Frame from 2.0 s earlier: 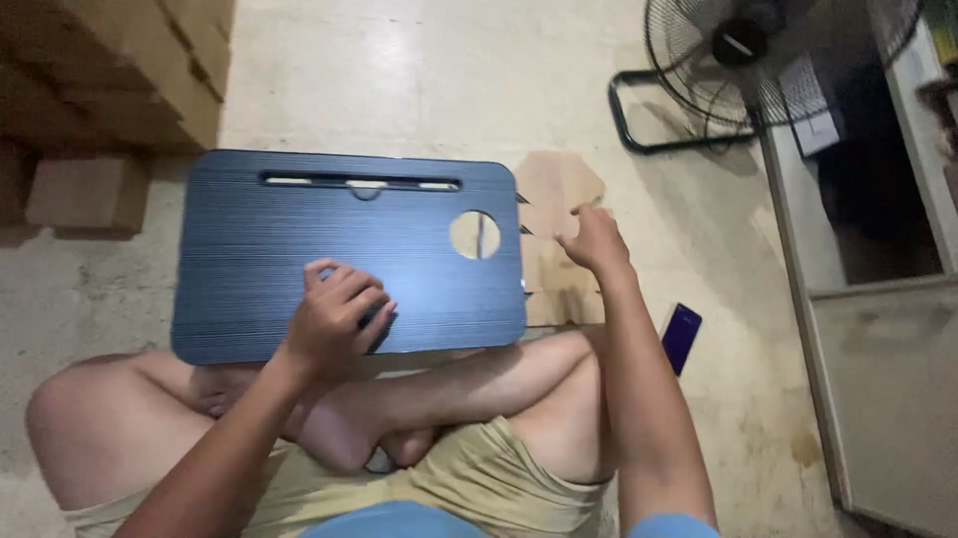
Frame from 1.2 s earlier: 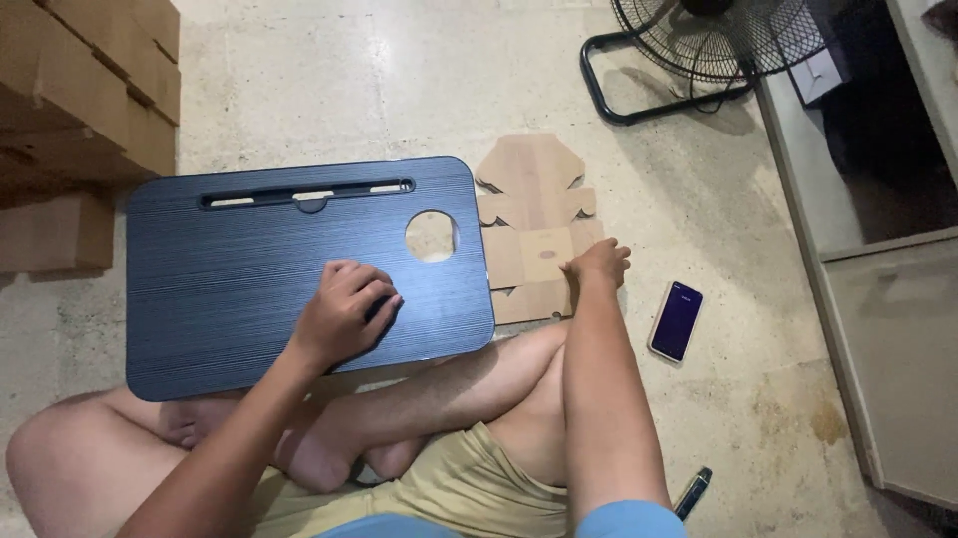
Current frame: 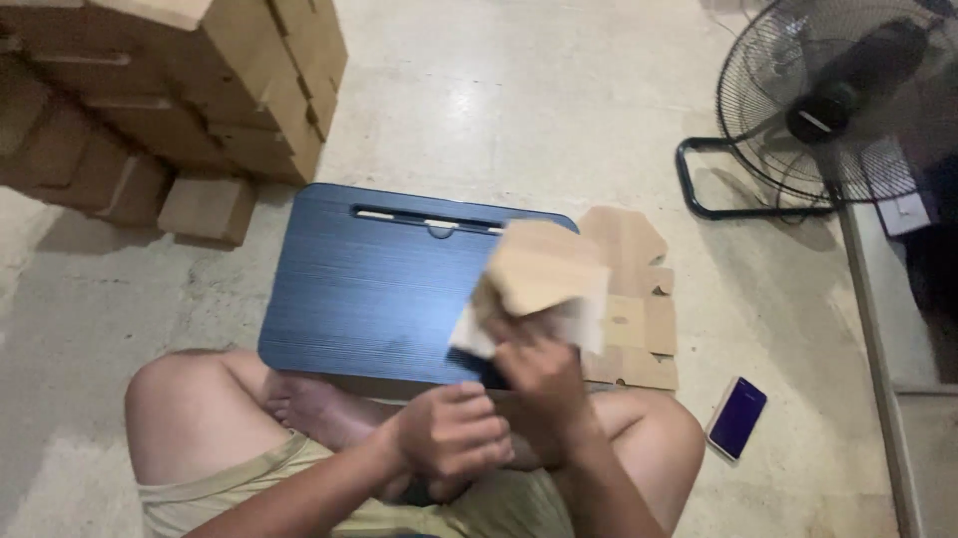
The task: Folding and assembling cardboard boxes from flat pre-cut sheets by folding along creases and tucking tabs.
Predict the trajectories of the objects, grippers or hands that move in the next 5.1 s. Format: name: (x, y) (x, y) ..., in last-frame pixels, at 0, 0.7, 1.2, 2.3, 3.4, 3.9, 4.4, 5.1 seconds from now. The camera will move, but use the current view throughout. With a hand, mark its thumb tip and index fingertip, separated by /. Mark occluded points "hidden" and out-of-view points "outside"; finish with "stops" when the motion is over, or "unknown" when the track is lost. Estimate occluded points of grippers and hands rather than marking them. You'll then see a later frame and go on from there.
wood-patterned cardboard box blank: (531, 291) (426, 305) (431, 300) (449, 303) (419, 308) (416, 311) (420, 303) (421, 312)
left hand: (509, 456)/(504, 448) (421, 337)/(411, 287) (456, 341)/(449, 285) (434, 309)/(434, 264) (365, 291)/(382, 278) (386, 329)/(373, 295) (428, 324)/(424, 283) (478, 380)/(490, 336)
right hand: (501, 353)/(504, 366) (500, 337)/(538, 287) (509, 353)/(554, 269) (564, 316)/(571, 284) (391, 321)/(451, 282) (432, 316)/(466, 278) (462, 314)/(476, 277) (586, 307)/(591, 265)

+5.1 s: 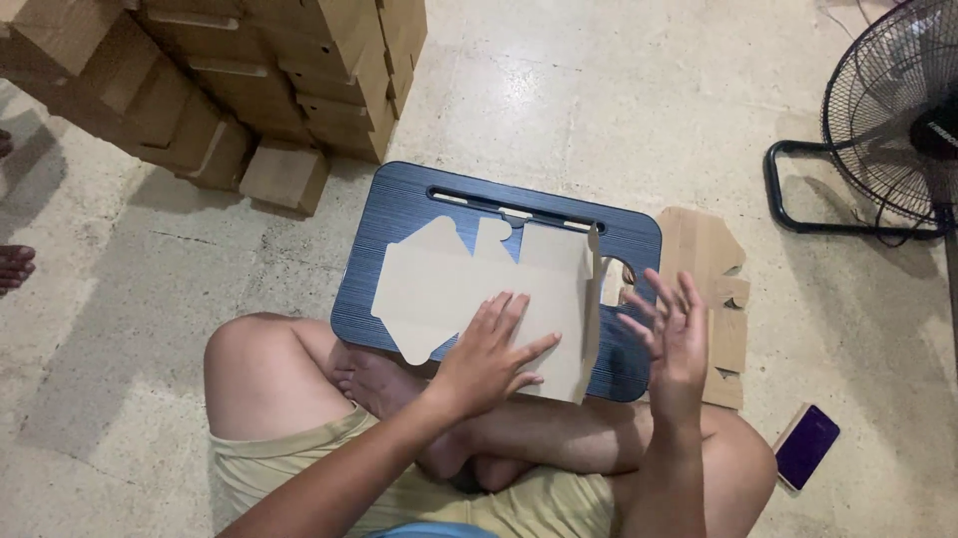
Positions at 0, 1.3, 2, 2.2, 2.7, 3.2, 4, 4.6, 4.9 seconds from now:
wood-patterned cardboard box blank: (497, 303) (541, 308) (541, 308) (526, 300) (507, 299) (513, 285) (508, 281) stops
left hand: (544, 378)/(560, 335) (538, 355)/(503, 303) (522, 376)/(499, 332) (545, 404)/(563, 362) (514, 387)/(519, 330) (520, 320)/(532, 312) (523, 330)/(537, 319) (513, 327)/(524, 325) (478, 384)/(500, 306)
right hand: (682, 320)/(682, 273) (621, 330)/(629, 291) (618, 325)/(630, 286) (616, 330)/(630, 286) (582, 426)/(591, 326) (611, 356)/(596, 350) (582, 337)/(568, 331) (560, 333)/(555, 338) (564, 328)/(560, 330)

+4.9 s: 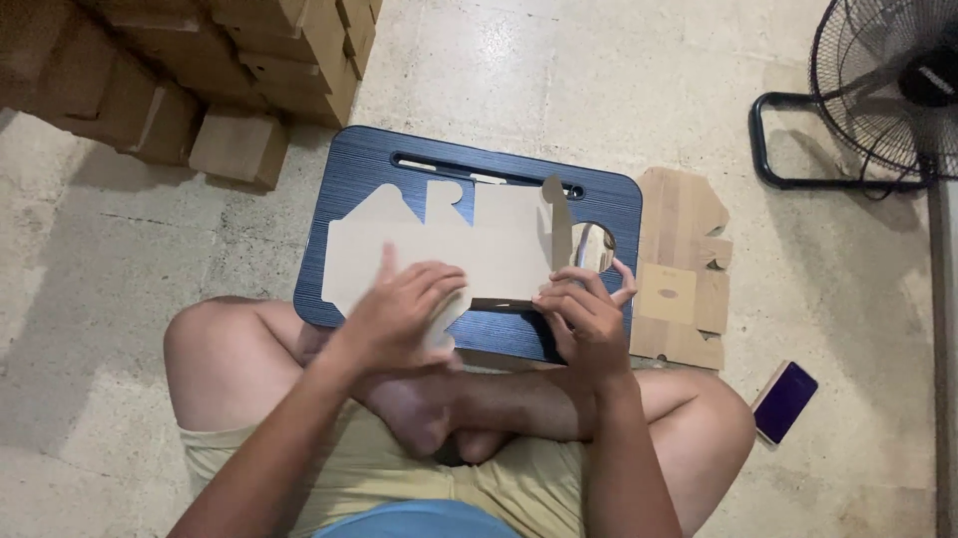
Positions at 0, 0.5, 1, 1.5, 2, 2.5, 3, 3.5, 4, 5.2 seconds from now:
wood-patterned cardboard box blank: (473, 251) (471, 253) (471, 242) (475, 240) (488, 249) (459, 265) (470, 259) (465, 265) (474, 253) (492, 246)
left hand: (450, 363)/(470, 281) (422, 327)/(431, 321) (482, 290)/(485, 284) (499, 303)/(507, 301) (425, 239)/(438, 244) (376, 352)/(406, 333) (362, 325)/(377, 323) (403, 320)/(406, 314) (408, 296)/(399, 291) (447, 290)/(444, 284)
right hand: (537, 301)/(532, 305) (533, 302)/(527, 303) (529, 302)/(528, 300) (527, 305)/(522, 301) (505, 328)/(511, 291) (475, 345)/(472, 315) (461, 351)/(451, 297) (469, 359)/(448, 310) (476, 298)/(463, 290) (483, 289)/(470, 285)

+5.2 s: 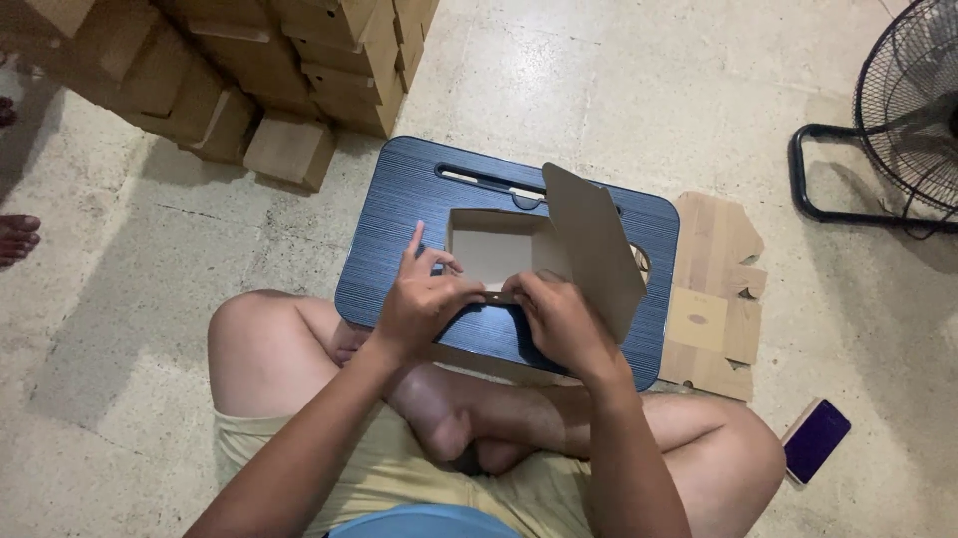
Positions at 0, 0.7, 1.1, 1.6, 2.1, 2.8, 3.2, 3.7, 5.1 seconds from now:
wood-patterned cardboard box blank: (531, 257) (545, 257) (551, 253) (549, 253) (530, 247) (510, 243) (505, 246) (511, 266) (518, 315)
left hand: (484, 297)/(481, 291) (486, 283)/(496, 276) (509, 296)/(508, 291) (506, 301)/(502, 297) (495, 290)/(491, 287) (498, 287)/(490, 286) (484, 287)/(477, 278) (507, 264)/(520, 243) (502, 396)/(480, 274)
right hand: (520, 299)/(507, 294) (548, 296)/(549, 289) (525, 291)/(529, 295) (515, 290)/(518, 299) (529, 304)/(517, 286) (516, 292)/(492, 280) (486, 357)/(503, 338) (528, 305)/(525, 289) (570, 365)/(540, 331)

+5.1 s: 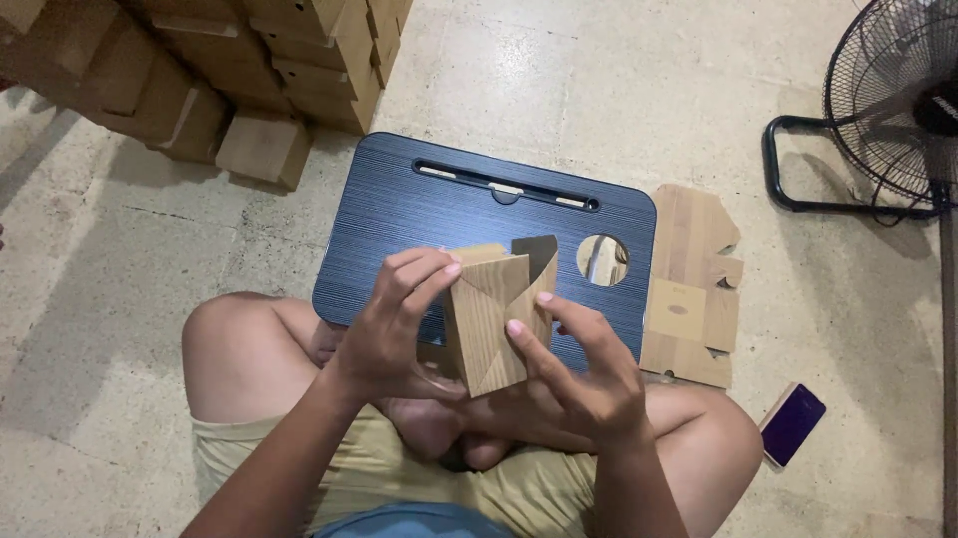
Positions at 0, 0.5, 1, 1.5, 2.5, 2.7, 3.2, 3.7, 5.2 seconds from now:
wood-patterned cardboard box blank: (494, 311) (490, 307) (492, 307) (505, 324) (474, 275) (483, 283) (494, 308) (477, 302) (488, 310)
left hand: (480, 393)/(455, 271) (492, 374)/(458, 266) (497, 377)/(466, 275) (499, 391)/(475, 283) (423, 225)/(453, 237) (421, 214)/(461, 249) (499, 402)/(469, 245) (485, 369)/(468, 269) (503, 377)/(495, 277)
right hand: (546, 360)/(516, 327) (538, 342)/(521, 320) (527, 340)/(511, 324) (545, 349)/(522, 340) (492, 406)/(532, 278) (510, 320)/(519, 269) (537, 294)/(538, 260) (534, 313)/(509, 299) (538, 309)/(527, 287)

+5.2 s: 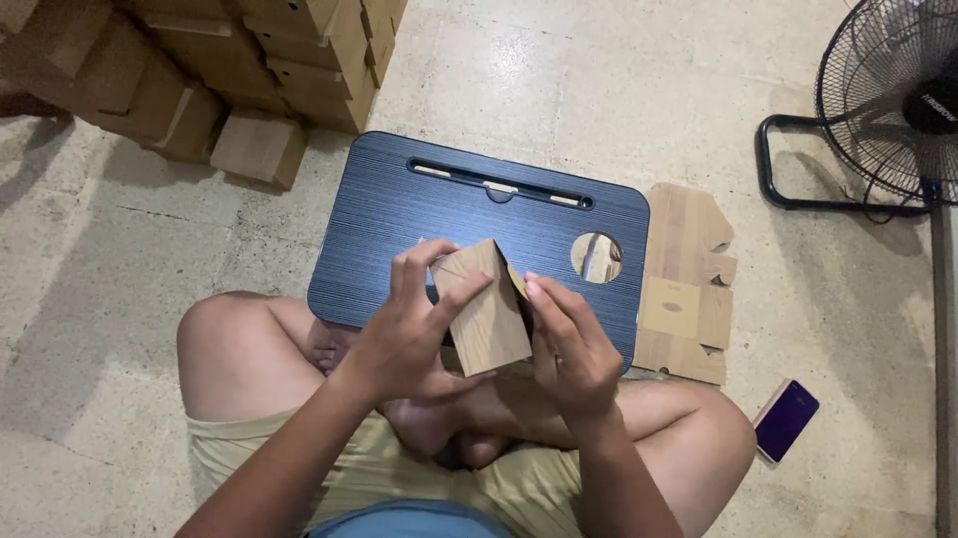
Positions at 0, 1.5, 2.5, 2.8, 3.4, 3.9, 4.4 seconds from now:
wood-patterned cardboard box blank: (484, 306) (480, 307) (478, 313) (482, 323) (467, 331) (476, 328) (476, 321)
left hand: (499, 374)/(490, 274) (482, 378)/(484, 290) (505, 367)/(483, 285) (488, 394)/(467, 288) (478, 405)/(461, 282) (486, 395)/(469, 274) (478, 386)/(456, 262)
right hand: (533, 305)/(522, 283) (553, 333)/(534, 261) (509, 369)/(495, 266) (575, 349)/(529, 248) (514, 351)/(484, 266) (525, 346)/(492, 264) (515, 387)/(492, 277)

